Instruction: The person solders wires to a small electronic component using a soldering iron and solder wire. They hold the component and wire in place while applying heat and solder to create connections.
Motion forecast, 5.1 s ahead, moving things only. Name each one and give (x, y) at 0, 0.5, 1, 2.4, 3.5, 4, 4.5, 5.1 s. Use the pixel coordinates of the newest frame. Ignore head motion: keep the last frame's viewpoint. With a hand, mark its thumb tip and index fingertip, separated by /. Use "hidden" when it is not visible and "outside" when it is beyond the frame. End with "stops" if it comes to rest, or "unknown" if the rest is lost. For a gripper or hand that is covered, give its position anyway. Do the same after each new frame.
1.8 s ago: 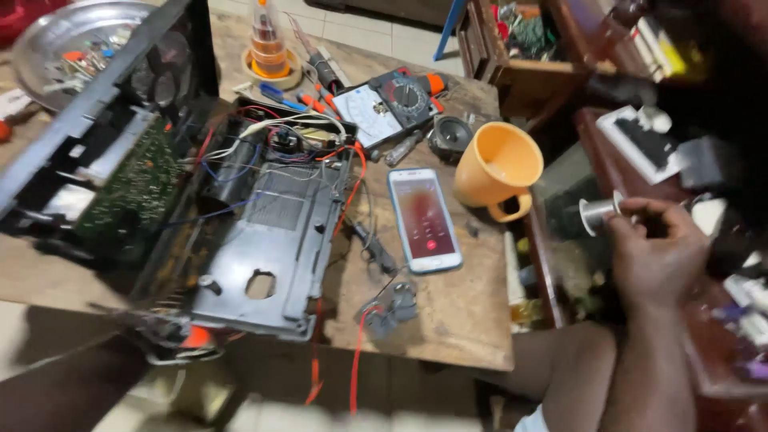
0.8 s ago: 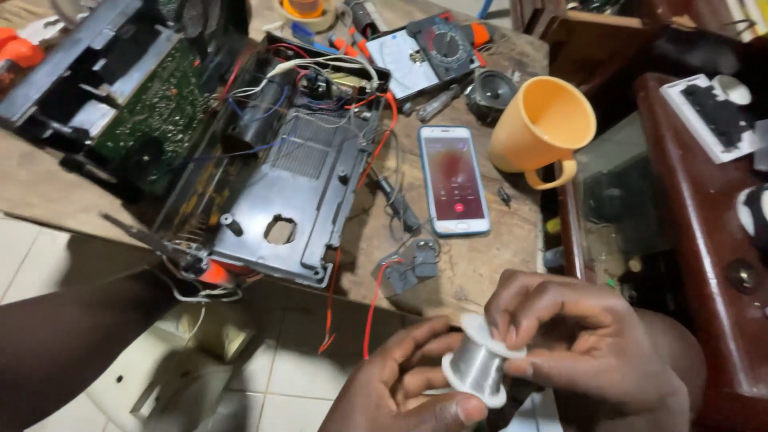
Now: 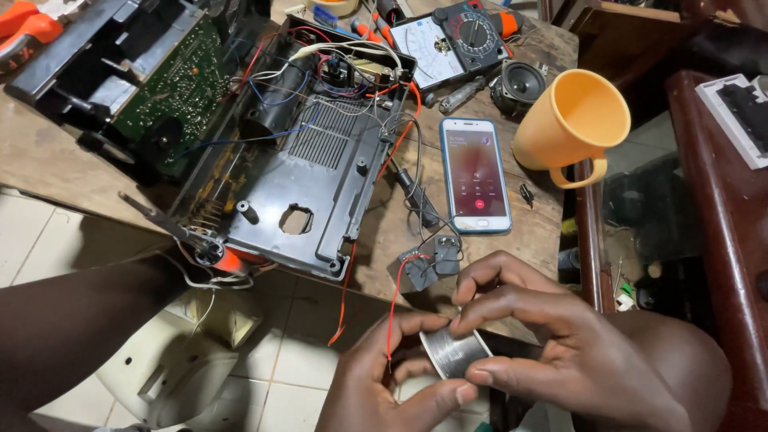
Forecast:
white spool of solder wire: (455, 352) (467, 350) (454, 340) (413, 374) hidden hidden outside outside
soldering iron with orange handle: (209, 251) (209, 251) (209, 251) (209, 251) (153, 249) (155, 251) (145, 247) (381, 285)
left hand: (471, 387)/(448, 324) (430, 358)/(469, 337) (434, 364)/(453, 318) (475, 404)/(427, 350) outside unknown
right hand: (472, 372)/(455, 339) (496, 395)/(459, 317) (488, 363)/(489, 347) (489, 382)/(509, 387) (189, 283)/(231, 263) (199, 275)/(221, 262) (189, 269)/(208, 287) outside/(396, 414)

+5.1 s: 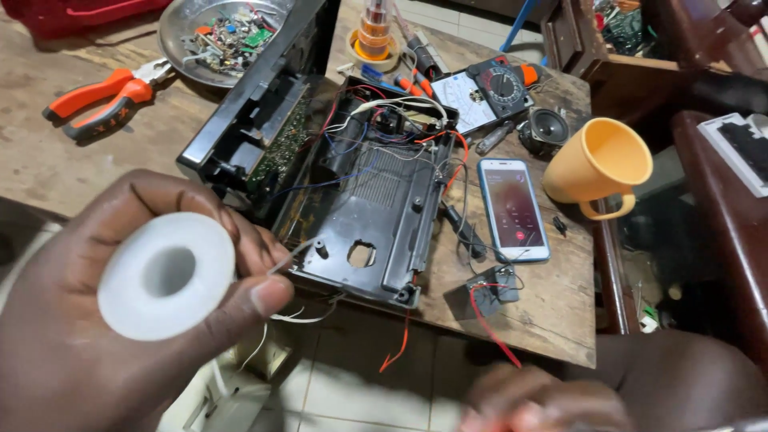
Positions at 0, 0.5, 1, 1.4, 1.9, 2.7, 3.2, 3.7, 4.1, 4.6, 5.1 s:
white spool of solder wire: (167, 275) (365, 268) (383, 288) (385, 291) (405, 300) (431, 314) (439, 322) (459, 344) (463, 337) (460, 340) (448, 339)
soldering iron with orange handle: (484, 304) (661, 327) (604, 387) (595, 377) (594, 377) (601, 361) (597, 343) (610, 353) (617, 348) (617, 350) (605, 351)
red wire with small black component: (473, 298) (473, 298) (473, 298) (470, 300) (472, 302) (484, 291) (484, 289) (489, 290) (492, 289) (489, 291) (483, 288)
left hand: (280, 283)/(227, 238) (436, 284)/(393, 238) (457, 307)/(412, 259) (459, 304)/(421, 264) (473, 311)/(438, 274) (498, 326)/(462, 289) (502, 327)/(469, 298) (519, 336)/(503, 320) (534, 354)/(500, 317) (526, 339)/(517, 321) (506, 324)/(508, 320)
right hand: outside/(524, 412) (639, 354)/(607, 331) (480, 377)/(502, 337) (480, 350)/(490, 335) (488, 345)/(488, 335) (503, 329)/(500, 315) (506, 322)/(502, 313) (518, 321)/(507, 319) (527, 315)/(515, 324) (528, 316)/(520, 316) (512, 317)/(504, 309)

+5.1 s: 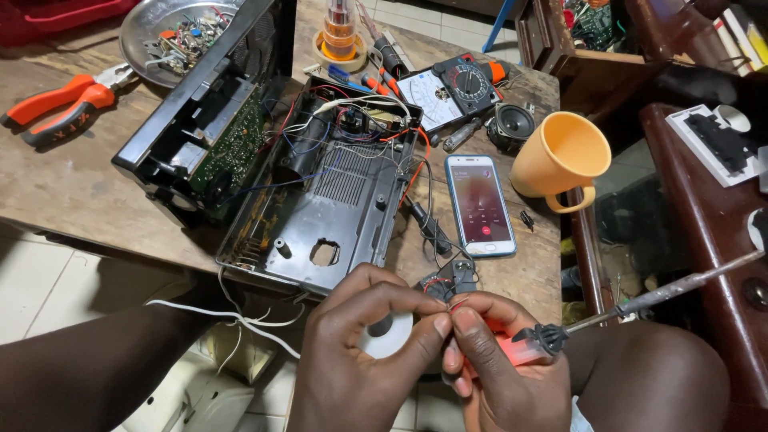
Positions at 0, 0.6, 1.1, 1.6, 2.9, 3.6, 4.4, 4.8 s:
white spool of solder wire: (386, 334) (391, 336) (394, 342) (392, 343) (365, 325) (414, 369) (416, 366) (418, 364)
soldering iron with orange handle: (548, 341) (552, 346) (557, 349) (558, 351) (549, 359) (552, 364) (556, 377) (541, 365)
left hand: (443, 317)/(445, 313) (446, 315)/(445, 313) (442, 320)/(444, 311) (444, 327)/(446, 316) (413, 293)/(413, 294) (459, 336)/(458, 337) (483, 351)/(471, 353) (460, 333)/(454, 336)
right hand: (463, 311)/(458, 304) (469, 312)/(456, 306) (468, 316)/(460, 306) (470, 328)/(457, 311) (487, 354)/(480, 353) (491, 366)/(481, 334) (483, 348)/(480, 349) (490, 361)/(480, 330)

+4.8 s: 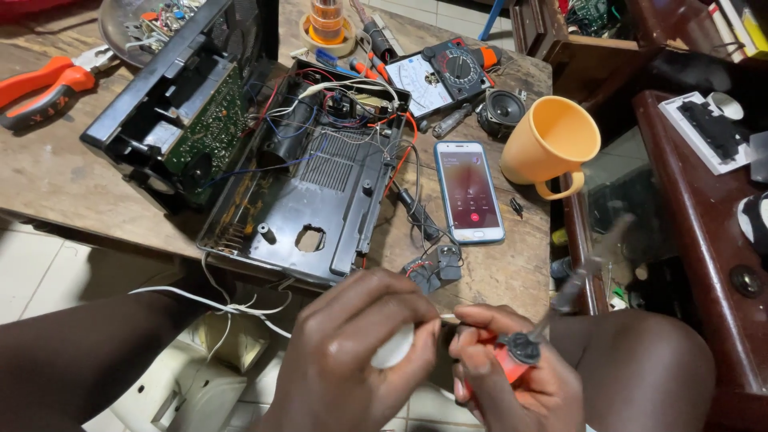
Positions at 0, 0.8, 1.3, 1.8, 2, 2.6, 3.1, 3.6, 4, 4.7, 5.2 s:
white spool of solder wire: (392, 346) (337, 303) (339, 308) (354, 321) (353, 320) (354, 322) (354, 322) (359, 326) (360, 326) (359, 326) (354, 321)
soldering iron with orange handle: (522, 349) (456, 354) (453, 354) (456, 356) (454, 366) (451, 373) (452, 373) (450, 372) (451, 370) (453, 368) (472, 366)
left hand: (436, 315)/(430, 318) (395, 285)/(397, 290) (396, 287)/(392, 302) (412, 299)/(409, 305) (413, 299)/(409, 303) (417, 304)/(416, 305) (416, 304)/(416, 304) (420, 307)/(420, 307) (422, 309)/(421, 306) (420, 308)/(420, 304) (414, 302)/(417, 302)
right hand: (470, 345)/(462, 315) (432, 361)/(421, 368) (427, 363)/(423, 368) (452, 362)/(415, 389) (456, 372)/(409, 405) (455, 380)/(408, 415) (454, 380)/(408, 415) (452, 379)/(407, 414) (450, 379)/(408, 410) (445, 376)/(410, 399) (467, 381)/(425, 393)

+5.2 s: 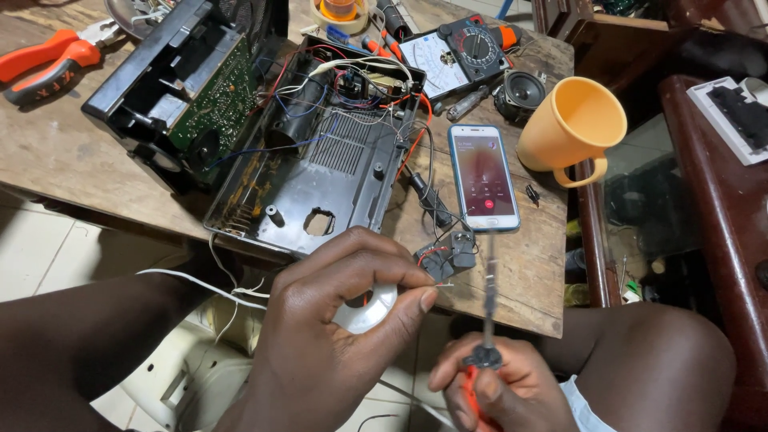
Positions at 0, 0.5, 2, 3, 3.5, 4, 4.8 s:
white spool of solder wire: (366, 307) (353, 293) (368, 313) (372, 314) (363, 304) (344, 291) (348, 295)
soldering iron with orange handle: (485, 356) (487, 346) (461, 354) (460, 351) (472, 350) stops
left hand: (430, 289)/(432, 289) (418, 276)/(418, 280) (435, 295)/(433, 293) (439, 300)/(439, 297) (426, 288)/(427, 290) (403, 272)/(401, 284) (406, 277)/(407, 288)
right hand: (481, 372)/(435, 382) (471, 358)/(439, 362) (444, 364)/(421, 383) (442, 358)/(424, 377) (452, 359)/(426, 367) (440, 364)/(426, 360) (439, 361)/(429, 356)

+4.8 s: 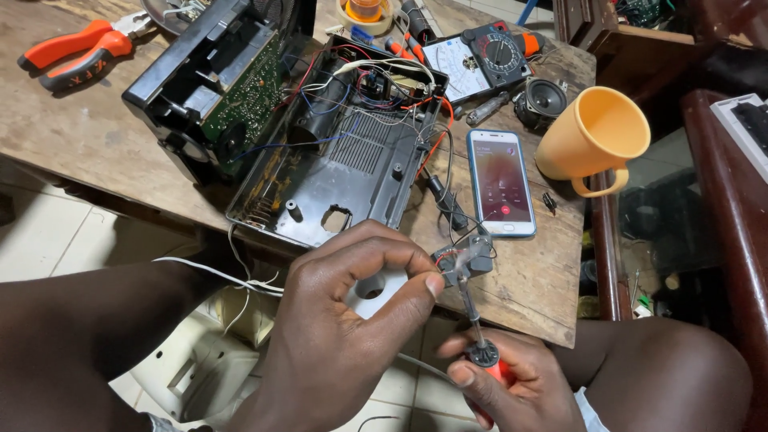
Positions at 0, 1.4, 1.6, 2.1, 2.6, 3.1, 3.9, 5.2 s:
white spool of solder wire: (376, 293) (412, 328) (416, 330) (417, 333) (408, 325) (399, 316) (389, 304) (385, 302)
soldering iron with orange handle: (482, 353) (544, 346) (539, 348) (538, 347) (539, 326) (523, 338) (474, 344) (477, 347)
left hand: (433, 278)/(433, 289) (466, 324)/(467, 326) (466, 328)/(465, 334) (463, 330)/(463, 331) (476, 326)/(472, 330) (449, 307)/(450, 300) (449, 303)/(457, 302) (446, 303)/(448, 307)
right hand: (454, 364)/(442, 359) (495, 347)/(484, 310) (488, 345)/(479, 316) (483, 336)/(478, 328) (486, 331)/(473, 329) (479, 340)/(459, 313) (449, 352)/(443, 363) (452, 354)/(453, 376)

